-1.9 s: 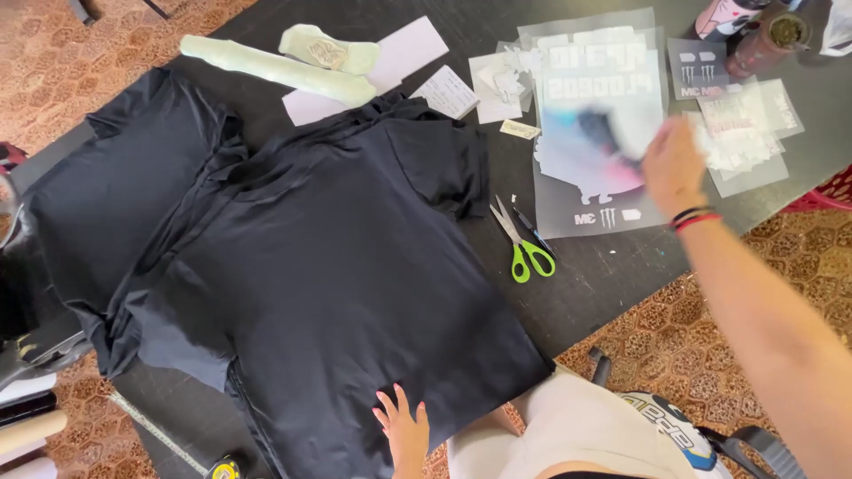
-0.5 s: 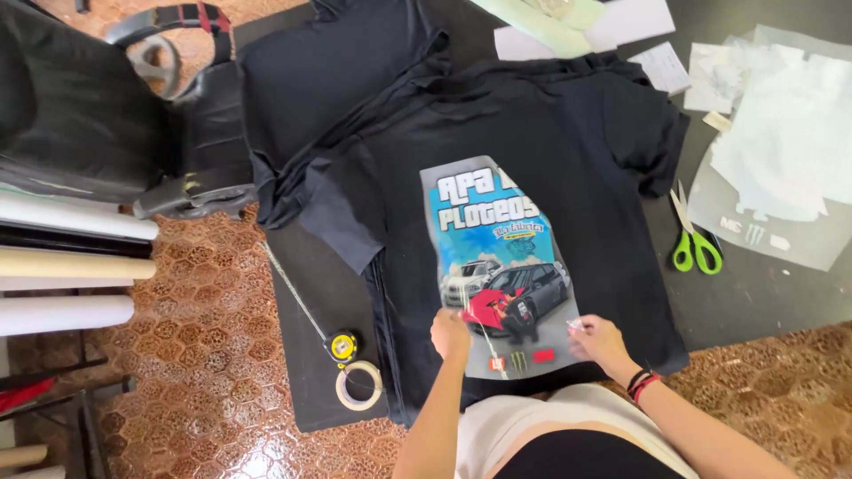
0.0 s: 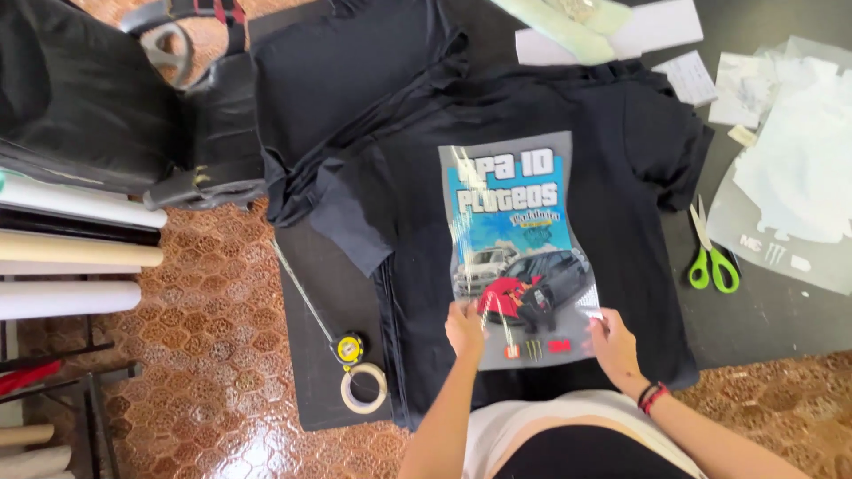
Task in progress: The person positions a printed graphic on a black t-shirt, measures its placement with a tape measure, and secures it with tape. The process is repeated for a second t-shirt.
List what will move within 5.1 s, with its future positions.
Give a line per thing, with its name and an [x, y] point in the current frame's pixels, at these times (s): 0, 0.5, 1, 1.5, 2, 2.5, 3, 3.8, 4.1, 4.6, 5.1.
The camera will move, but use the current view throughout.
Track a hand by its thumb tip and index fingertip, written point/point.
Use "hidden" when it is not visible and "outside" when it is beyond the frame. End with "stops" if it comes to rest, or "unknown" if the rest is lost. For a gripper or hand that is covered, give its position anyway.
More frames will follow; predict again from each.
yellow and black tape measure: [349, 349] [349, 349] [349, 349] [349, 349] [349, 349] [349, 349] [385, 322] [551, 288] [542, 265] [528, 252] [524, 250]
left hand: [472, 302]/[469, 307] [482, 362]/[481, 363] [469, 359]/[464, 370] [424, 377]/[414, 385] [427, 379]/[422, 390] [374, 347]/[340, 362] [401, 326]/[393, 324] [476, 150]/[490, 128] [478, 119]/[484, 97] [467, 119]/[476, 94] [491, 151]/[494, 125]
right hand: [590, 320]/[592, 315] [599, 340]/[606, 339] [609, 330]/[622, 337] [664, 341]/[684, 342] [668, 334]/[689, 338] [675, 338]/[707, 360] [668, 323]/[667, 317] [553, 282]/[546, 276] [547, 252]/[535, 257] [535, 236]/[521, 254] [530, 233]/[515, 250]

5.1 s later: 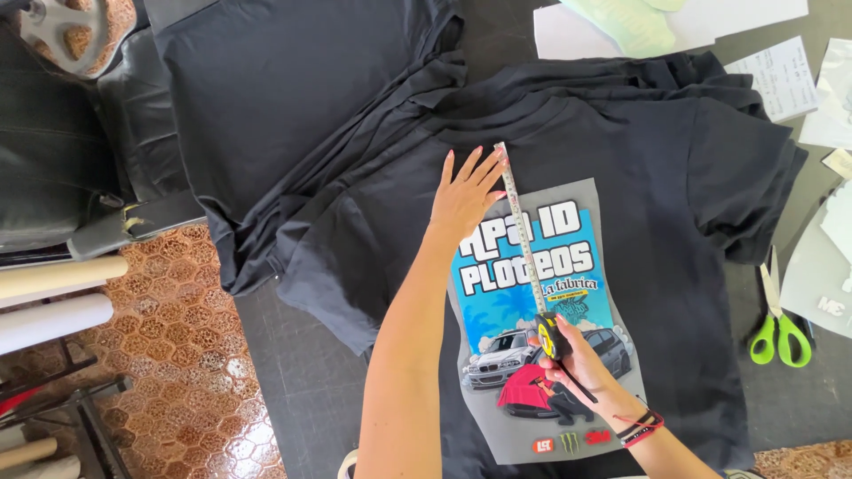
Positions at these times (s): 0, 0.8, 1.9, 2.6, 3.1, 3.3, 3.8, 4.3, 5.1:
yellow and black tape measure: [550, 337] [546, 335] [604, 343] [558, 323] [557, 319] [555, 319] [559, 320] [591, 318] [562, 316]
left hand: [501, 194]/[505, 159] [507, 201]/[503, 160] [369, 352]/[353, 339] [418, 360]/[397, 341] [421, 357]/[400, 338] [422, 357]/[399, 338] [414, 368]/[399, 351] [396, 342]/[393, 342] [390, 351]/[379, 340]
right hand: [558, 317]/[536, 326] [550, 315]/[537, 329] [599, 343]/[593, 334] [541, 320]/[551, 329] [539, 321]/[558, 318] [536, 322]/[557, 316] [541, 321]/[554, 316] [587, 315]/[587, 315] [547, 316]/[557, 315]

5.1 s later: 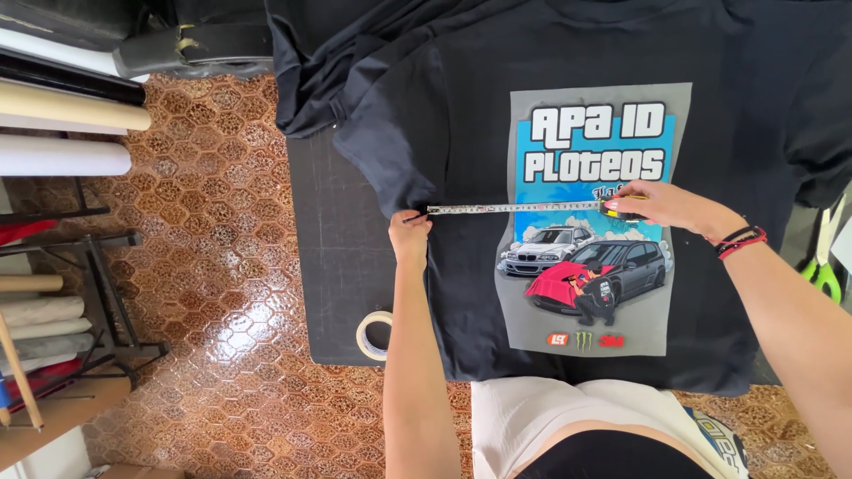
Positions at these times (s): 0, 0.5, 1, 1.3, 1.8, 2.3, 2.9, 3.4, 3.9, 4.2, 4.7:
yellow and black tape measure: [622, 206] [621, 207] [621, 264] [565, 324] [539, 283] [557, 259] [571, 199] [570, 192] [588, 185] stops
black t-shirt: [595, 194] [597, 197] [597, 197] [597, 197] [585, 203] [592, 200] [614, 196] stops
left hand: [428, 225]/[418, 213] [438, 213]/[426, 213] [471, 256]/[484, 257] [578, 293]/[581, 302] [563, 269]/[560, 280] [580, 254]/[558, 270] [606, 202]/[585, 214] [605, 196]/[580, 204] [635, 189]/[592, 191] [632, 188]/[597, 185] [628, 193]/[593, 188]
right hand: [608, 202]/[612, 209] [607, 206]/[616, 208] [626, 267]/[612, 253] [601, 348]/[589, 345] [810, 130]/[823, 133] [831, 110]/[836, 103] [779, 207]/[786, 202] [775, 192]/[779, 190] [774, 191]/[776, 192] [785, 199]/[811, 196] [668, 217]/[675, 224]

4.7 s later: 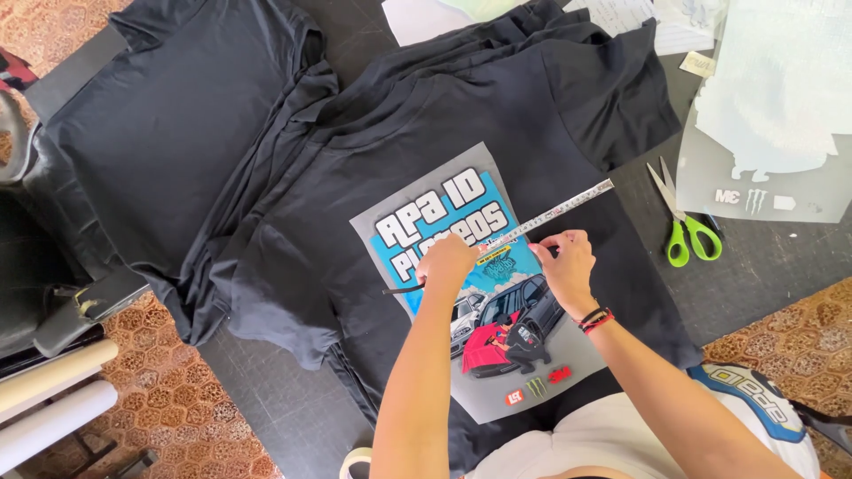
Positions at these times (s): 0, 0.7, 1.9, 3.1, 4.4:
yellow and black tape measure: [447, 262] [447, 262] [448, 262] [447, 264] [542, 346]
left hand: [481, 252]/[457, 257] [477, 253]/[458, 257] [477, 253]/[457, 259] [478, 255]/[458, 261] [472, 365]/[477, 359]
right hand: [534, 245]/[545, 247] [523, 251]/[542, 239] [535, 248]/[539, 249] [535, 250]/[538, 252] [519, 352]/[510, 327]

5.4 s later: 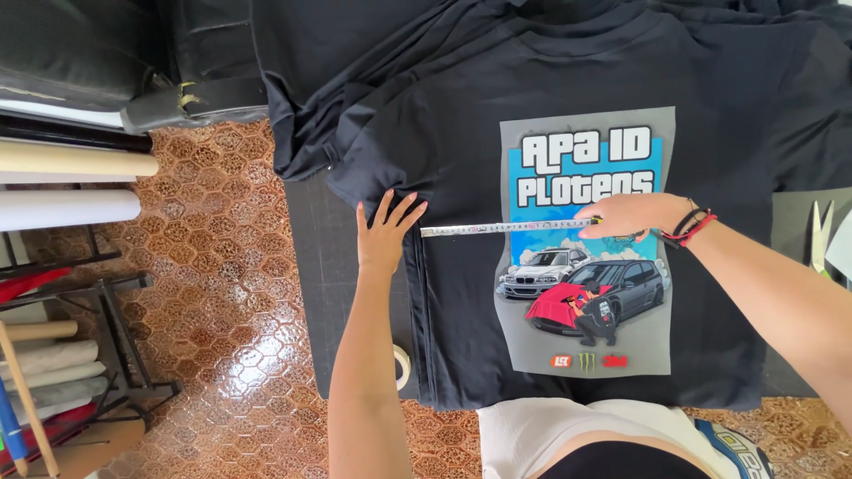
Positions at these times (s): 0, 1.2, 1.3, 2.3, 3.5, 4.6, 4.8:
yellow and black tape measure: [606, 222] [595, 218] [594, 217] [609, 300] [369, 347] stops
roll of masking tape: [397, 367] [397, 367] [397, 367] [397, 367] [397, 367] [611, 462] [608, 470]
left hand: [391, 230]/[426, 204] [437, 227]/[425, 200] [439, 226]/[424, 199] [363, 302]/[358, 273] [355, 335]/[351, 343] outside outside
right hand: [582, 233]/[578, 220] [567, 222]/[589, 218] [566, 222]/[589, 217] [587, 305]/[575, 302] [634, 407]/[622, 390] [657, 453]/[656, 462] [699, 457]/[686, 461]

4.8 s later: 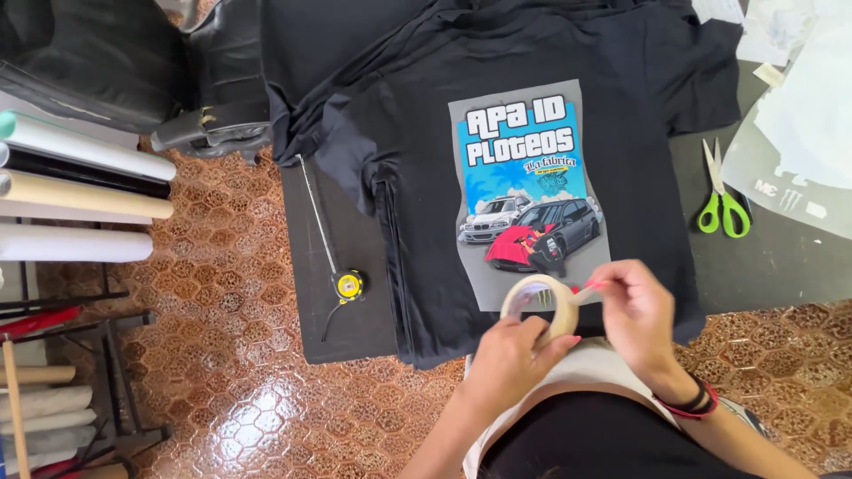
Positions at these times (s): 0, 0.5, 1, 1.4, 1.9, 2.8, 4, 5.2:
roll of masking tape: [539, 310] [487, 298] [464, 288] [468, 299] [355, 301] [374, 324] stops
strip of masking tape: [584, 293] [597, 272] [528, 277] [538, 265] [570, 225] [586, 207] [556, 77] [497, 91]
left hand: [574, 344]/[533, 348] [532, 301]/[509, 263] [502, 297]/[507, 287] [502, 296]/[503, 297] [384, 287]/[368, 267] [576, 218]/[575, 215] [494, 149]/[492, 154] [547, 209]/[527, 193]
right hand: [606, 281]/[595, 283] [675, 242]/[674, 242] [528, 279]/[517, 276] [521, 280]/[520, 274] [590, 202]/[583, 185] [573, 219]/[681, 139] [555, 82]/[555, 78] [508, 94]/[497, 70]

